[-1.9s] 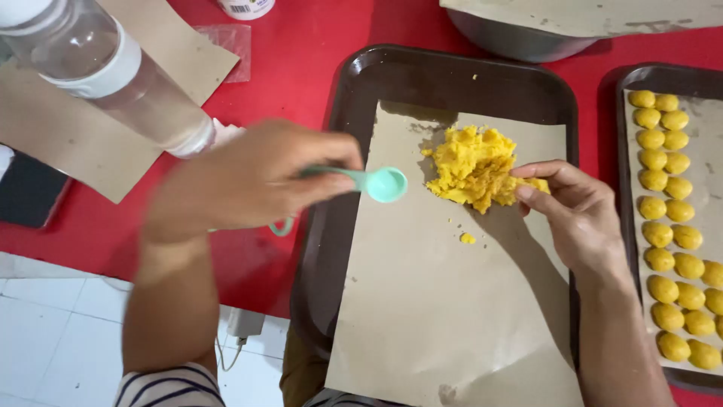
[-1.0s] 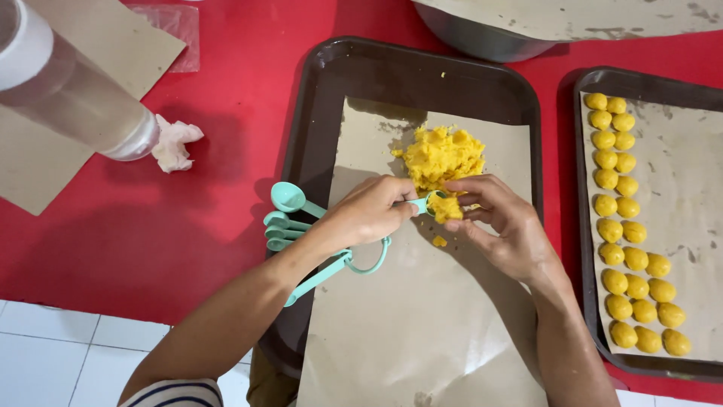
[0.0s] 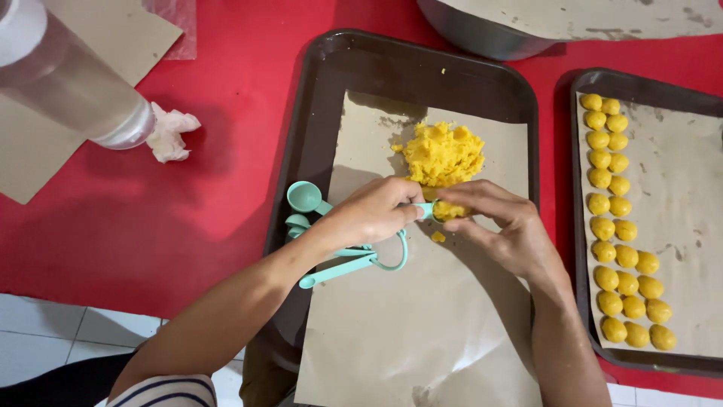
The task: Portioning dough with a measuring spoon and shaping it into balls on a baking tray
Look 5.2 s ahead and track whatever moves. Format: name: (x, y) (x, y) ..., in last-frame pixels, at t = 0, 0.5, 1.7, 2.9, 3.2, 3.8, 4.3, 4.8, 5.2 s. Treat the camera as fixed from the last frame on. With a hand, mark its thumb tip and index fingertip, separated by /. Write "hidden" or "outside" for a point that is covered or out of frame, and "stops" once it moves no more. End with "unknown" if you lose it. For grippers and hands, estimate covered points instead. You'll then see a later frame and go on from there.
mint green measuring spoon set: (352, 240) (357, 241) (361, 234) (366, 237) (365, 239) (366, 237) (367, 239) (375, 234) (377, 236)
yellow dough ball: (448, 210) (449, 209) (448, 198) (449, 198) (447, 199) (446, 190) (450, 192) (451, 187) (446, 185)
left hand: (413, 206)/(416, 220) (421, 206)/(421, 217) (425, 200)/(419, 207) (420, 197)/(424, 211) (419, 201)/(424, 215) (418, 191)/(422, 204) (424, 196)/(425, 205) (434, 191)/(431, 201) (432, 187)/(431, 193)
right hand: (442, 227)/(438, 198) (456, 212)/(451, 206) (473, 191)/(470, 189) (454, 205)/(460, 188) (458, 199)/(462, 190) (470, 177)/(460, 167) (438, 202)/(446, 170) (458, 185)/(454, 169) (440, 197)/(439, 174)

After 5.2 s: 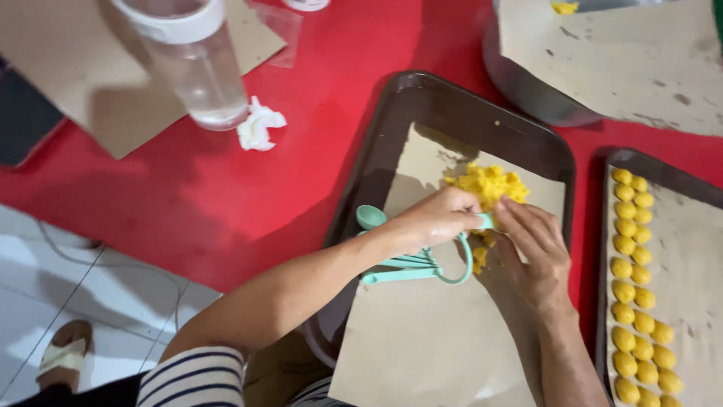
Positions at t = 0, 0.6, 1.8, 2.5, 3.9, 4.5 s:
mint green measuring spoon set: (420, 254) (419, 251) (418, 251) (420, 243) (442, 245) (427, 246)
yellow dough ball: (497, 219) (500, 215) (509, 226) (508, 232) (656, 295) (667, 301)
left hand: (482, 220)/(478, 225) (480, 217)/(481, 227) (485, 225)/(485, 232) (481, 237)/(479, 241) (487, 221)/(491, 228) (483, 213)/(490, 219)
right hand: (491, 229)/(498, 207) (497, 232)/(516, 195) (511, 239)/(524, 198) (502, 233)/(500, 211) (657, 308)/(666, 287) (476, 245)/(515, 223)

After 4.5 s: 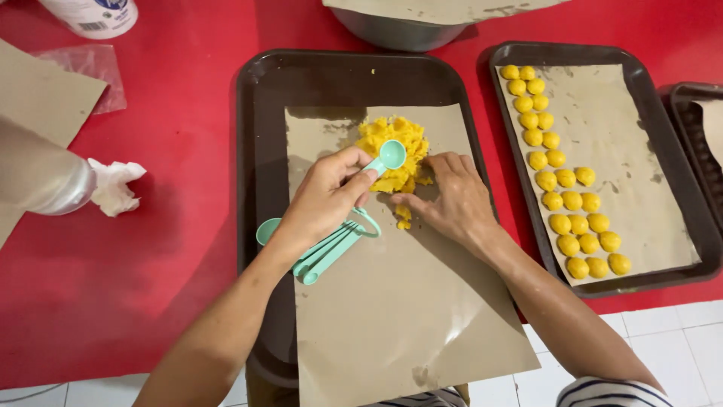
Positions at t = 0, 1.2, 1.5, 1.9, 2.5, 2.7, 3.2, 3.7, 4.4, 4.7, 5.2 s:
yellow dough ball: hidden hidden hidden hidden (390, 168) (391, 158) (404, 163) (401, 160) (404, 164) (411, 172) (406, 171)
left hand: (373, 175)/(381, 178) (368, 168)/(373, 168) (369, 172)/(374, 175) (376, 168)/(367, 176) (375, 187)/(372, 192) (368, 180)/(372, 185) (379, 184)/(385, 188) (380, 179)/(389, 182) (383, 187)/(386, 188) (387, 193)/(393, 195) (385, 190)/(389, 191)
right hand: (395, 202)/(424, 164) (399, 197)/(398, 190) (422, 206)/(412, 195) (432, 206)/(417, 197) (393, 175)/(373, 158) (398, 170)/(392, 125) (400, 184)/(402, 142) (421, 156)/(412, 135) (405, 169)/(400, 137) (417, 159)/(395, 154) (415, 160)/(391, 153)

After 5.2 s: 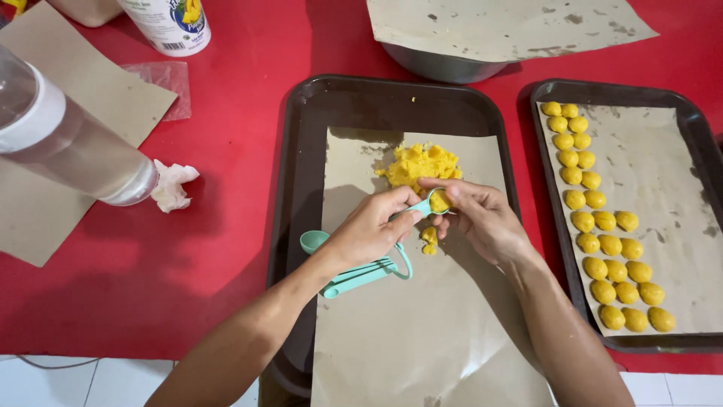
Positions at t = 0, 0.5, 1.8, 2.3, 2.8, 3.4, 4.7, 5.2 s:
yellow dough ball: (439, 201) (440, 199) (446, 205) (462, 203) (481, 201) (626, 197) (624, 205) (624, 205)
right hand: (449, 191)/(426, 182) (429, 207)/(422, 182) (433, 209)/(426, 183) (431, 210)/(422, 190) (459, 204)/(466, 179) (618, 194)/(612, 180) (453, 202)/(453, 191) (460, 201)/(462, 190)

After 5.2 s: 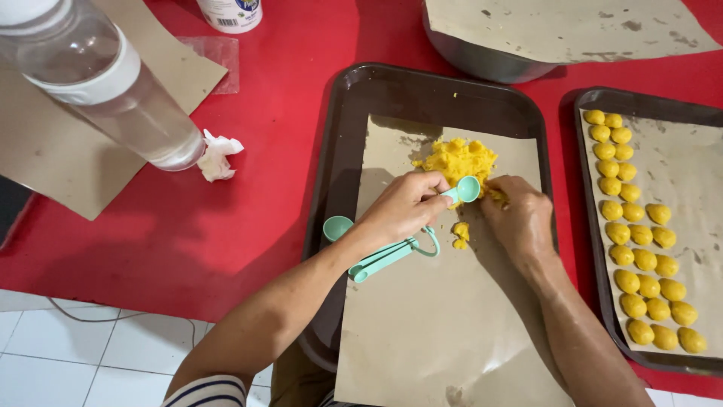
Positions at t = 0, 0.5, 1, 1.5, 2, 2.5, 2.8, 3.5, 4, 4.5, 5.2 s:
mint green measuring spoon set: (393, 242) (389, 242) (388, 247) (389, 247) (391, 245) (394, 246) (394, 244) (402, 254) stops
yellow dough portion: (496, 196) (475, 194) (470, 197) (465, 194) (468, 187) (471, 202) (468, 186) (474, 194) (479, 200) (476, 204) (478, 198)
left hand: (447, 203)/(449, 209) (441, 209)/(443, 214) (439, 208)/(441, 214) (439, 195)/(445, 205) (443, 196)/(447, 201) (445, 207)/(455, 213) (443, 197)/(451, 202) (458, 214)/(462, 217) (461, 212)/(467, 214) (458, 214)/(464, 218) (456, 201)/(461, 205)
right hand: (486, 197)/(489, 186) (468, 205)/(475, 188) (469, 209)/(469, 178) (478, 202)/(470, 175) (491, 202)/(483, 178) (466, 217)/(460, 183) (471, 206)/(476, 156) (471, 194)/(463, 170) (486, 194)/(467, 175) (473, 194)/(461, 183) (488, 190)/(465, 173)

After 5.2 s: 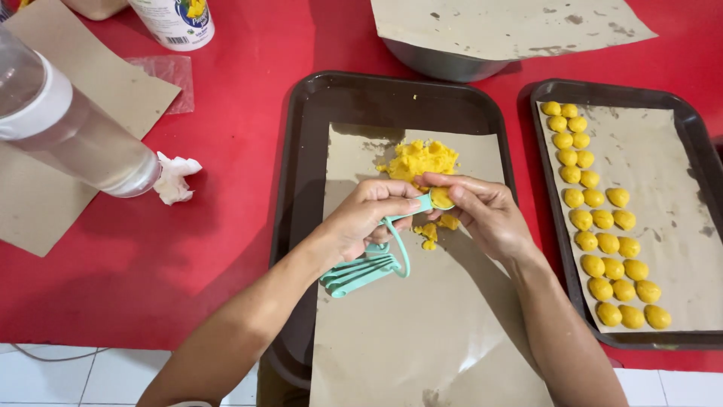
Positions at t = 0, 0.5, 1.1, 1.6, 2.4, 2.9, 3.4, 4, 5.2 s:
yellow dough portion: (442, 198) (431, 183) (433, 188) (427, 179) (428, 176) (429, 182) (428, 181) (424, 178) (427, 186)
left hand: (420, 203)/(426, 206) (412, 199)/(422, 200) (413, 206)/(423, 207) (408, 194)/(417, 196) (410, 190)/(419, 192) (416, 194)/(424, 198) (411, 195)/(421, 199) (407, 192)/(417, 191) (413, 198)/(419, 203)
right hand: (450, 189)/(427, 174) (441, 194)/(431, 159) (436, 191)/(439, 183) (451, 180)/(438, 162) (433, 185)/(436, 168) (427, 194)/(426, 163) (423, 205)/(424, 157) (415, 215)/(423, 153) (419, 229)/(413, 172)

